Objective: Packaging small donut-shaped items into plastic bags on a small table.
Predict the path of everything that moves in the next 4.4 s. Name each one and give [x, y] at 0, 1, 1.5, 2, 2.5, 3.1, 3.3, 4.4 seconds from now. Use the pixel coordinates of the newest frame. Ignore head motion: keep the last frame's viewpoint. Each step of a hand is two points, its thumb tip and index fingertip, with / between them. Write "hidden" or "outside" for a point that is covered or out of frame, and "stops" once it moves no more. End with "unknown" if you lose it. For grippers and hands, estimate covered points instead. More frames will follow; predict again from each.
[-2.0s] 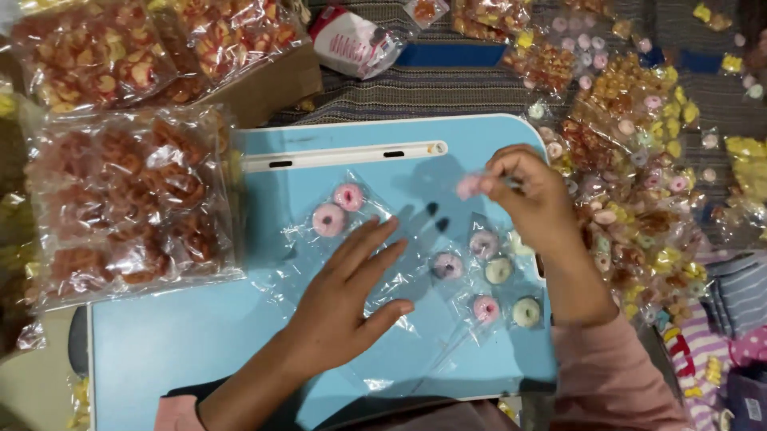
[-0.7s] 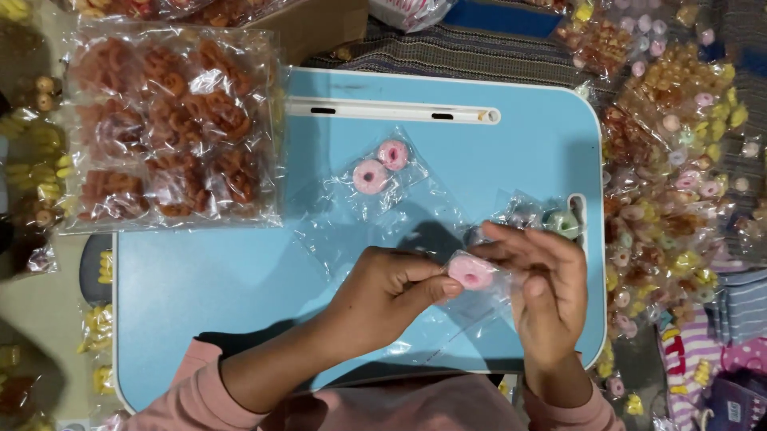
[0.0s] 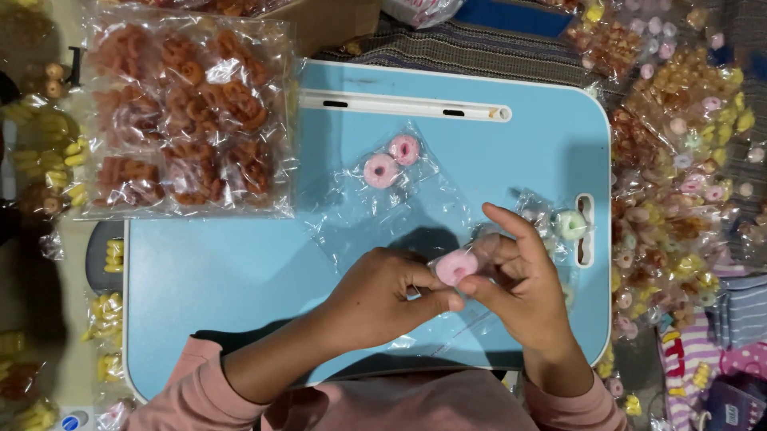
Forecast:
clear plastic bag: [395, 233] [395, 233] [398, 242] [407, 243] [407, 255] [417, 233] [415, 235] [410, 230]
wrapped pink donut candy: [455, 267] [453, 252] [592, 242] [579, 352] [448, 277] [403, 240] [417, 236] hidden
left hand: [455, 300]/[444, 304] [444, 274]/[427, 287] [431, 343]/[423, 315] [421, 316]/[424, 322] [475, 341]/[472, 348] [379, 244]/[382, 185] [384, 259]/[380, 186] [393, 281]/[383, 189]
right hand: [462, 283]/[489, 207] [495, 351]/[495, 227] [584, 252]/[610, 237] [597, 350]/[598, 338] [480, 320]/[473, 276] [443, 266]/[425, 231] [451, 268]/[444, 228] [388, 232]/[380, 213]

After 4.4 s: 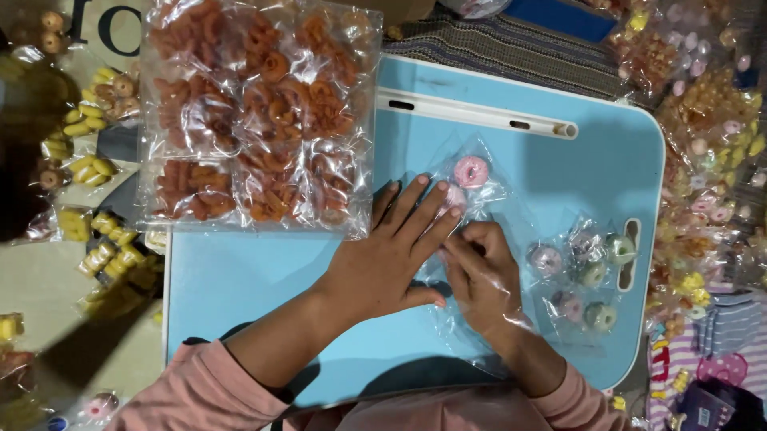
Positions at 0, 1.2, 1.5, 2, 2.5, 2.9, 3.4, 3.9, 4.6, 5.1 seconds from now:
clear plastic bag: [477, 254] [472, 248] [472, 244] [474, 245] [479, 257] [493, 264] [486, 236] stops
wrapped pale lavender donut candy: [585, 244] [585, 244] [585, 244] [585, 244] [585, 244] [585, 244] [543, 258] [457, 271] [464, 268] [455, 251]
left hand: [451, 303]/[459, 211] [450, 301]/[455, 208] [444, 292]/[468, 234] [446, 292]/[476, 235] [444, 289]/[469, 236] [444, 293]/[477, 246] [493, 313]/[508, 265] [463, 290]/[453, 247] [449, 254]/[440, 267] [450, 258]/[437, 255]
right hand: [448, 252]/[442, 231] [460, 256]/[464, 215] [469, 248]/[460, 219] [464, 248]/[474, 246] [614, 346]/[599, 343] [605, 245]/[650, 204] [565, 264]/[588, 264] [474, 266]/[469, 248] [502, 253]/[478, 237] [466, 266]/[472, 276]

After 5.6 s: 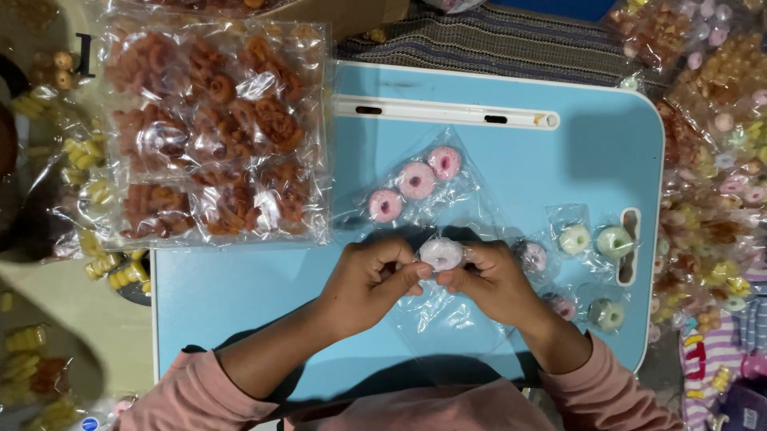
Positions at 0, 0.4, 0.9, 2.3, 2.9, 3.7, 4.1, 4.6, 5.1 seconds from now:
clear plastic bag: [443, 230] [443, 230] [443, 230] [427, 271] [467, 273] [467, 275] [458, 263] stops
wrapped pale lavender donut candy: [441, 255] [438, 256] [542, 264] [492, 311] [491, 270] [447, 245] [416, 261] hidden hidden
left hand: [425, 270]/[412, 280] [421, 263]/[413, 283] [443, 339]/[428, 306] [508, 378]/[475, 334] [534, 396]/[512, 380] [412, 311]/[407, 233] [412, 309]/[404, 228] [402, 281]/[403, 229] [412, 283]/[422, 248]
right hand: [436, 273]/[443, 282] [440, 274]/[447, 292] [549, 295]/[537, 293] [494, 339]/[494, 297] [511, 304]/[506, 292] [458, 266]/[476, 237] [432, 282]/[428, 269] [425, 281]/[401, 261] [434, 290]/[411, 282]

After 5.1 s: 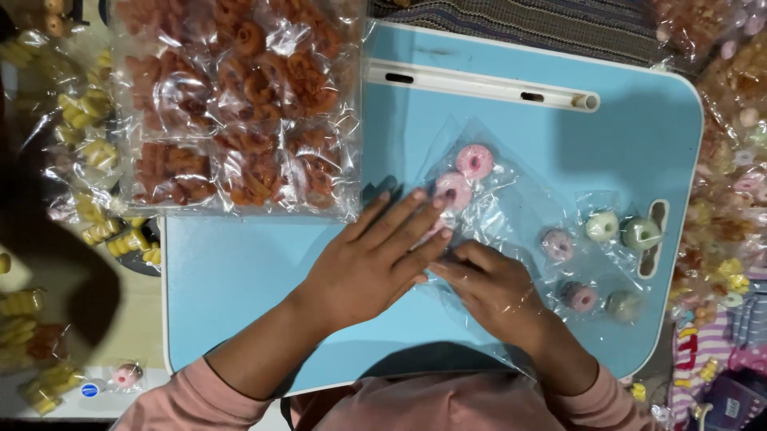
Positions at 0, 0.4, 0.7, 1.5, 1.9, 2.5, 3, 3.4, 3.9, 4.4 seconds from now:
clear plastic bag: [482, 248] [486, 248] [488, 250] [508, 262] [520, 259] [510, 264] [503, 256] stops
left hand: [433, 267]/[450, 231] [443, 298]/[460, 235] [449, 307]/[460, 235] [465, 291]/[470, 215] [507, 301]/[514, 211] [495, 293]/[517, 206] [493, 300]/[514, 206] stops
right hand: [453, 275]/[430, 265] [451, 279]/[427, 279] [459, 280]/[430, 276] [476, 281]/[477, 266] [485, 280]/[476, 266] [468, 278]/[466, 244] [461, 274]/[462, 245] [461, 274]/[457, 244] [461, 273]/[459, 249] [467, 284]/[458, 259]

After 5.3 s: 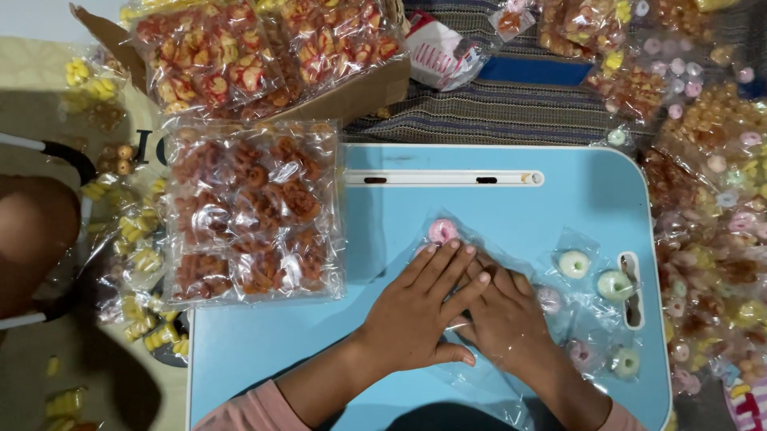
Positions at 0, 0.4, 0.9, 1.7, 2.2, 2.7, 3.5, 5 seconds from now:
clear plastic bag: [479, 314] [481, 316] [479, 317] [480, 312] [479, 315] [480, 314] [484, 318] [459, 309]
left hand: [477, 364]/[489, 276] [476, 365]/[488, 277] [474, 364]/[488, 281] [464, 371]/[486, 280] [470, 370]/[486, 279] [466, 371]/[486, 279] [474, 367]/[489, 278] [472, 386]/[492, 318]
right hand: [449, 317]/[461, 261] [458, 336]/[462, 281] [445, 341]/[436, 318] [452, 372]/[443, 359] [425, 358]/[422, 348] [440, 366]/[431, 343] [463, 380]/[454, 352] [549, 292]/[552, 252]

